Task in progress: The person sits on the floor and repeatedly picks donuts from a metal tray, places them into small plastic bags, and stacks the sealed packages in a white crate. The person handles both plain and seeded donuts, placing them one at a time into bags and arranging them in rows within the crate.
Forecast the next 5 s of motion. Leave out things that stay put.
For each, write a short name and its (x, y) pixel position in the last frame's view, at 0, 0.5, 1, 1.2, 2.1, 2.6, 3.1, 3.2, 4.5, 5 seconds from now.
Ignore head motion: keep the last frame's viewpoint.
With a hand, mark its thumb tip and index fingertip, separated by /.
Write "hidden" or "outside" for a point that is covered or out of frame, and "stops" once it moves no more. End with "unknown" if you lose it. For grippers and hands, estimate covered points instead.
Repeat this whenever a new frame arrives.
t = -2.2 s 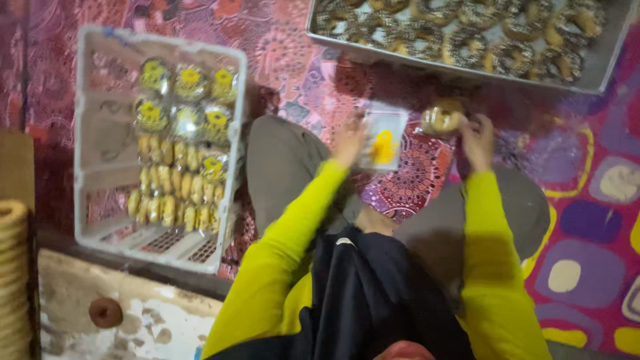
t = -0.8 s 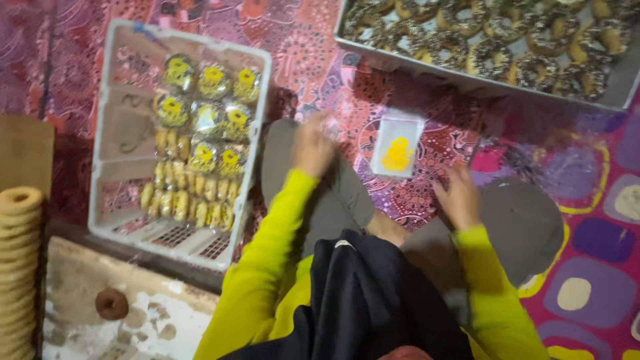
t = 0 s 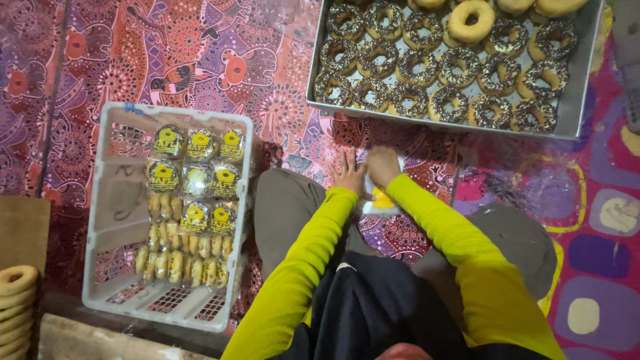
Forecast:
chocolate sprinkle donut: hidden hidden hidden (402, 129) (396, 251) (391, 298) (291, 231) (292, 239) (431, 169) (431, 169)
clear bag with yellow label: (381, 190) (377, 186) (318, 132) (331, 127) (396, 241) (391, 295) (291, 231) (292, 239) (431, 169) (431, 169)
clear bag with yellow label: hidden hidden hidden hidden hidden hidden hidden hidden (281, 142) (339, 144)
left hand: (371, 203)/(365, 160) (357, 171)/(335, 153) (299, 124)/(325, 120) (312, 118)/(334, 111) (380, 200)/(390, 196) (380, 268)/(405, 266) (279, 242)/(277, 237) (284, 245)/(282, 239) (267, 136)/(282, 123) (321, 135)/(344, 124)
right hand: (368, 166)/(367, 162) (366, 193)/(368, 179) (429, 11)/(432, 3) (426, 115)/(409, 104) (420, 216)/(410, 200) (373, 277)/(367, 272) (310, 232)/(313, 228) (313, 234)/(316, 229) unknown

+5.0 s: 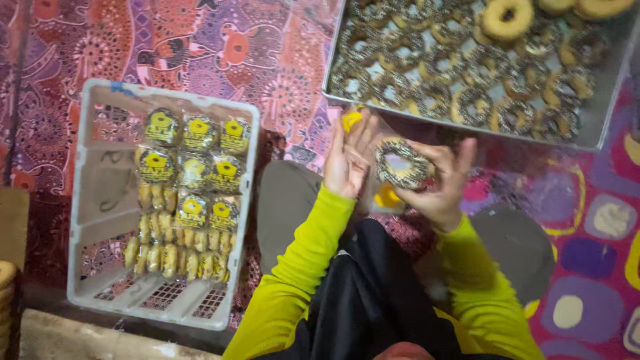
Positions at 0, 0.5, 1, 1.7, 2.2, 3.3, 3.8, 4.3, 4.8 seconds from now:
chocolate sprinkle donut: (402, 164) (440, 221) (456, 230) (441, 241) (417, 282) (452, 152) stops
clear bag with yellow label: (357, 135) (394, 169) (439, 203) (440, 234) (417, 282) (452, 152) stops
clear bag with yellow label: hidden hidden hidden hidden hidden hidden (379, 157) (303, 125) (387, 162)
left hand: (335, 124)/(360, 111) (396, 164)/(407, 151) (428, 202)/(433, 176) (417, 204)/(428, 194) (407, 274)/(420, 267) (374, 196)/(376, 150) (349, 151)/(353, 142) (285, 118)/(307, 108) (387, 158)/(394, 140)
right hand: (394, 175)/(472, 115) (427, 219)/(519, 212) (435, 230)/(531, 220) (458, 222)/(455, 208) (407, 281)/(395, 257) (398, 163)/(398, 151) (376, 183)/(367, 165) outside (412, 188)/(400, 166)

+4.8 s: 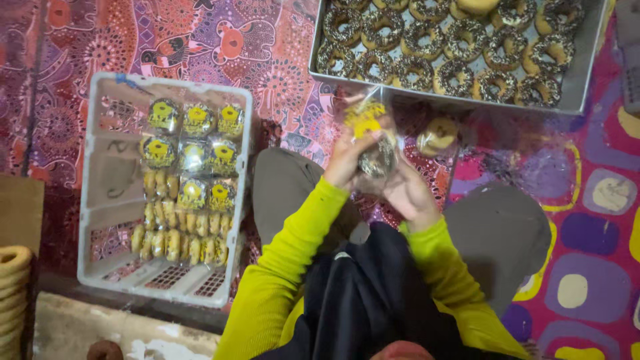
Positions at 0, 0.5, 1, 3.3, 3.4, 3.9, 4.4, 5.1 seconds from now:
chocolate sprinkle donut: (376, 158) (416, 197) (400, 268) hidden hidden (447, 125) stops
clear bag with yellow label: (370, 135) (415, 190) (400, 268) hidden hidden (447, 125) stops
chocolate sprinkle donut: hidden hidden hidden outside (381, 92) (388, 160) (421, 264) (322, 193)
clear bag with yellow label: hidden hidden hidden (316, 108) (329, 101) (388, 160) (422, 260) (322, 193)
left hand: (370, 131)/(376, 116) (391, 169)/(394, 156) (403, 254)/(409, 252) (303, 115)/(319, 107) (313, 108)/(332, 102) (387, 154)/(388, 141) (398, 219)/(407, 211) (290, 199)/(290, 199)
right hand: (396, 162)/(385, 144) (423, 172)/(421, 163) (423, 236)/(413, 216) (420, 42)/(417, 29) (404, 98)/(389, 84) (401, 181)/(423, 151) (422, 211)/(424, 197) (334, 189)/(329, 188)

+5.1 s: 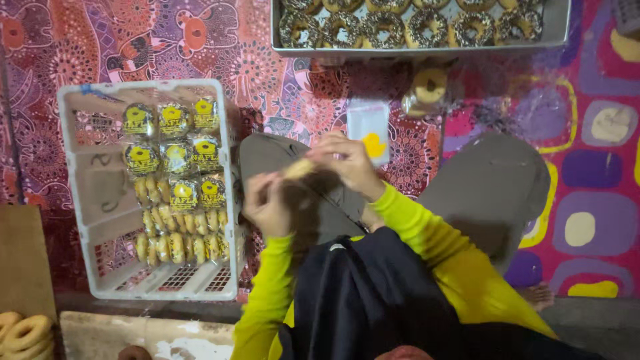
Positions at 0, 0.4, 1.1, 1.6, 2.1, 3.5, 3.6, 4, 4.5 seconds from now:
chocolate sprinkle donut: (430, 100) (430, 100) (430, 100) (430, 100) (437, 84) (221, 220) stops
clear bag with yellow label: (430, 100) (430, 100) (430, 100) (430, 100) (437, 84) (221, 220) stops
chocolate sprinkle donut: (430, 85) (430, 85) (279, 208) hidden hidden hidden hidden hidden hidden
clear bag with yellow label: (430, 85) (430, 85) (279, 208) hidden hidden hidden hidden hidden hidden
chocolate sprinkle donut: (300, 169) (392, 135) (289, 196) (167, 166) (161, 185) stops
clear bag with yellow label: (300, 169) (392, 135) (289, 196) (167, 166) (161, 185) stops
stack of clear printed bags: (369, 131) (369, 131) (369, 131) (369, 131) (369, 131) (369, 131) (369, 131) (375, 128) (382, 123)
left hand: (282, 181)/(281, 181) (377, 147)/(370, 136) (267, 209)/(269, 182) (159, 165)/(144, 193) (413, 100)/(407, 94) (305, 171)/(293, 157) (352, 146)/(340, 129) (362, 136)/(349, 114) (369, 138)/(363, 99)
right hand: (324, 165)/(319, 166) (405, 137)/(410, 124) (335, 199)/(319, 199) (388, 169)/(373, 169) (446, 86)/(453, 89) (404, 166)/(412, 148) (384, 159)/(407, 127) (381, 168)/(397, 129) (372, 116)/(372, 105)

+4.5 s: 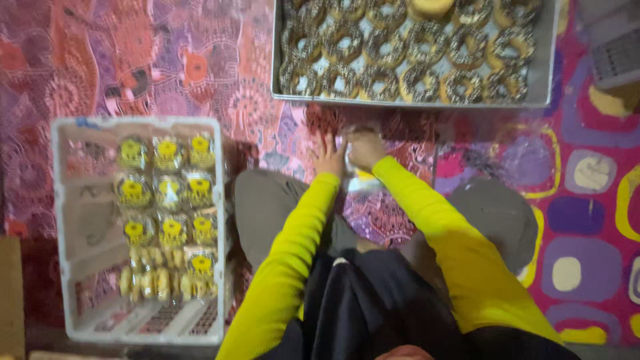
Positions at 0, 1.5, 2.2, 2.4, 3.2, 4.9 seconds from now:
chocolate sprinkle donut: hidden (380, 183) (385, 283) (381, 294) (314, 212) (421, 150)
clear bag with yellow label: (364, 165) (376, 171) (385, 276) (381, 294) (314, 212) (421, 150)
left hand: (352, 175)/(346, 136) (381, 170)/(390, 154) (386, 272)/(394, 265) (384, 295)/(397, 280) (298, 233)/(290, 217) (306, 123)/(332, 113)
right hand: (355, 154)/(355, 143) (398, 202)/(407, 171) (448, 212)/(450, 193) (387, 284)/(369, 247) (338, 201)/(338, 193) outside

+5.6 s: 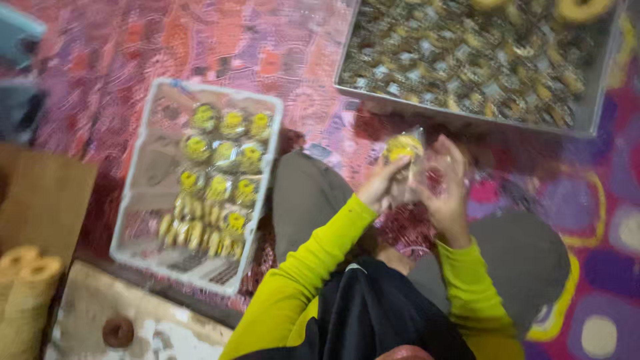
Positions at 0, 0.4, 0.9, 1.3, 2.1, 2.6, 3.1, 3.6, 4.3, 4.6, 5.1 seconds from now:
chocolate sprinkle donut: (403, 155) (393, 214) (394, 251) (357, 195) (470, 155) stops
clear bag with yellow label: (403, 160) (394, 206) (394, 251) (357, 195) (470, 155) stops
chocolate sprinkle donut: hidden hidden hidden hidden hidden hidden (578, 39) (421, 167) (429, 239) (403, 247) (411, 252)
clear bag with yellow label: hidden hidden hidden hidden (405, 169) (394, 145) (400, 125) (411, 134) (428, 233) (408, 239) (411, 252)
left hand: (407, 158)/(409, 145) (391, 182)/(402, 180) (401, 249)/(410, 241) (333, 194)/(335, 194) (399, 184)/(395, 142) (369, 138)/(380, 138) (382, 108)/(402, 110) (419, 144)/(415, 128) (420, 209)/(425, 208) (410, 215)/(411, 213) (418, 243)/(429, 237)
right hand: (411, 180)/(424, 160) (417, 189)/(412, 179) (410, 243)/(399, 215) (374, 191)/(367, 190) (413, 157)/(413, 151) (410, 168)/(405, 139) (605, 49)/(589, 42) (440, 179)/(438, 158) (438, 195)/(435, 183) (448, 203)/(447, 189) (434, 235)/(424, 206)

